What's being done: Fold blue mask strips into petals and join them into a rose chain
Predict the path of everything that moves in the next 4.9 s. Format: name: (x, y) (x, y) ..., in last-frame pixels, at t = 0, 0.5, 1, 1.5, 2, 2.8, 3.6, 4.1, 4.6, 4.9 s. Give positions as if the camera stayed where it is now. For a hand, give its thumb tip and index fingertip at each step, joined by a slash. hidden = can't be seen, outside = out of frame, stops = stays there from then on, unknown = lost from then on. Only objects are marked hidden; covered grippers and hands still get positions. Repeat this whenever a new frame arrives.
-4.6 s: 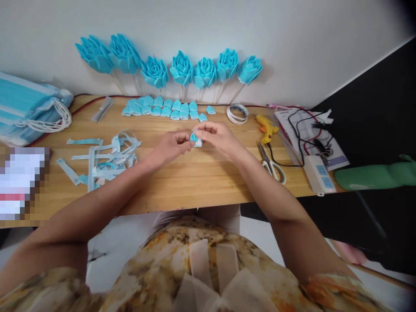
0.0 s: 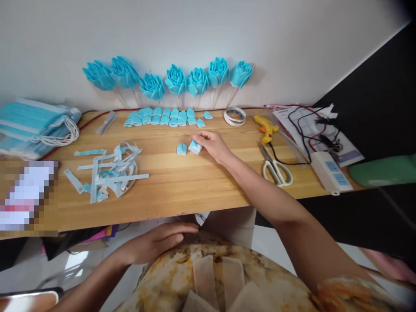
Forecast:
folded blue mask petal: (195, 147) (191, 145) (189, 134) (189, 139) (191, 139) (189, 140) (190, 142) stops
left hand: (185, 238)/(198, 233) (191, 147)/(192, 142) (188, 137)/(187, 140) (190, 145)/(187, 148) (188, 137)/(186, 143) (188, 136)/(186, 143) (189, 139)/(186, 147) (188, 139)/(187, 144) (189, 141)/(186, 147) (190, 142)/(187, 147)
right hand: (190, 137)/(191, 141) (181, 135)/(182, 129) (192, 133)/(188, 127) (192, 134)/(188, 127) (193, 133)/(191, 125) (190, 138)/(187, 128) (188, 142)/(185, 131) (188, 140)/(185, 131) (187, 144)/(182, 135) (186, 143)/(183, 135)

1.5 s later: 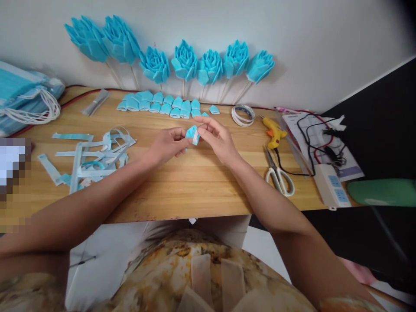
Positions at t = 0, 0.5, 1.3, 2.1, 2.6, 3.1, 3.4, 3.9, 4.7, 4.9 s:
left hand: (193, 142)/(188, 145) (191, 132)/(189, 139) (191, 131)/(189, 139) (192, 135)/(188, 144) (191, 134)/(189, 140) (192, 137)/(188, 142) (193, 138)/(188, 143) (189, 131)/(191, 129) (195, 141)/(187, 144) (194, 135)/(185, 141)
right hand: (196, 129)/(192, 120) (197, 128)/(195, 119) (194, 134)/(191, 121) (191, 138)/(188, 124) (191, 136)/(188, 124) (189, 140)/(185, 128) (189, 139)/(185, 129) (190, 137)/(188, 123) (196, 131)/(190, 121) (197, 129)/(193, 118)

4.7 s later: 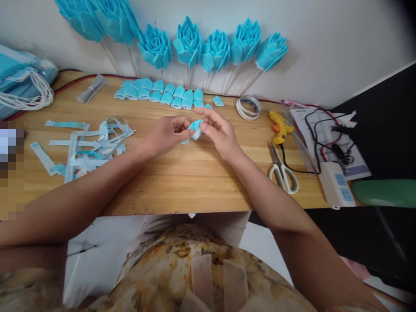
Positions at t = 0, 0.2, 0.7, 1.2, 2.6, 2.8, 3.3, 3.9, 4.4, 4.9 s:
folded blue mask petal: (196, 129) (193, 123) (191, 131) (194, 129) (196, 115) (195, 116) stops
left hand: (198, 133)/(189, 137) (196, 127)/(187, 133) (197, 127)/(190, 130) (201, 128)/(193, 130) (187, 109)/(187, 112) (190, 110)/(190, 114) (192, 112)/(192, 115) (181, 99)/(182, 116) (189, 125)/(192, 127) (190, 126)/(191, 129)
right hand: (198, 123)/(192, 112) (200, 120)/(195, 108) (192, 133)/(190, 113) (196, 123)/(195, 109) (199, 117)/(204, 125) (198, 117)/(200, 125) (195, 120)/(198, 127) (195, 119)/(199, 127) (195, 121)/(199, 127) (196, 125)/(197, 127)

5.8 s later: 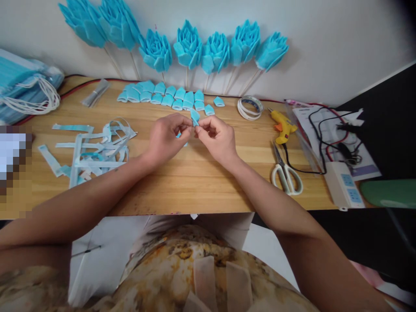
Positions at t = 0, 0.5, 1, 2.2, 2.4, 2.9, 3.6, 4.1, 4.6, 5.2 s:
left hand: (187, 130)/(192, 132) (189, 130)/(191, 132) (188, 129)/(192, 133) (195, 127)/(188, 133) (193, 126)/(191, 131) (190, 111)/(182, 118) (191, 127)/(192, 129) stops
right hand: (196, 129)/(197, 131) (196, 129)/(197, 131) (196, 129)/(197, 132) (192, 128)/(199, 135) (193, 128)/(198, 133) (197, 120)/(202, 129) (197, 127)/(199, 133) stops

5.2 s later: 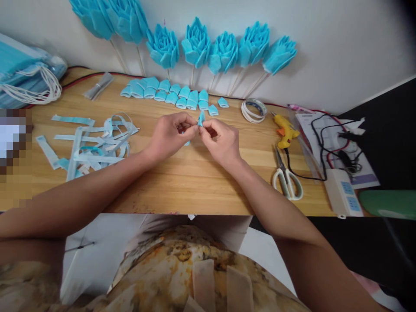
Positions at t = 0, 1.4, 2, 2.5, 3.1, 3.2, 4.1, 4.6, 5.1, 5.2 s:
left hand: (194, 128)/(196, 130) (191, 131)/(192, 132) (194, 127)/(197, 127) (194, 127)/(197, 125) (192, 129)/(196, 131) (192, 129)/(196, 131) (191, 127)/(194, 131) (190, 113)/(186, 118) (115, 129)/(116, 132) (112, 131)/(114, 131)
right hand: (201, 128)/(200, 135) (199, 128)/(200, 135) (202, 126)/(203, 131) (202, 126)/(203, 133) (202, 129)/(201, 135) (202, 129)/(200, 134) (201, 129)/(201, 135) (206, 119)/(208, 127) (200, 122)/(203, 129) (198, 123)/(201, 130)

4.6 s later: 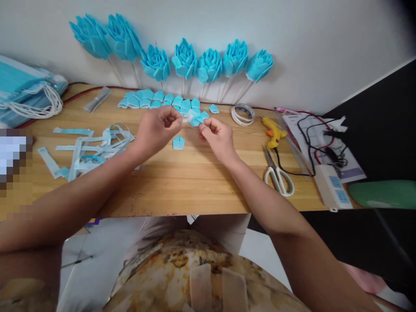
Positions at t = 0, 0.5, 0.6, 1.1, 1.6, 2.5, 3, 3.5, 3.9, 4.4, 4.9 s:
folded blue mask petal: (196, 119) (188, 122) (187, 123) (186, 124) (187, 139) (187, 135) (187, 136) (186, 138) stops
left hand: (181, 120)/(178, 124) (112, 137)/(114, 140) (110, 139)/(112, 139) (181, 121)/(181, 128) (188, 139)/(183, 142) (182, 132)/(180, 137) (183, 135)/(185, 136) (183, 137)/(184, 139) (185, 137)/(185, 139) (182, 137)/(183, 140) (185, 135)/(183, 140)
right hand: (197, 124)/(200, 131) (191, 127)/(195, 134) (190, 128)/(193, 135) (189, 130)/(191, 137) (188, 135)/(188, 139) (191, 133)/(192, 137) (188, 136)/(188, 139) stops

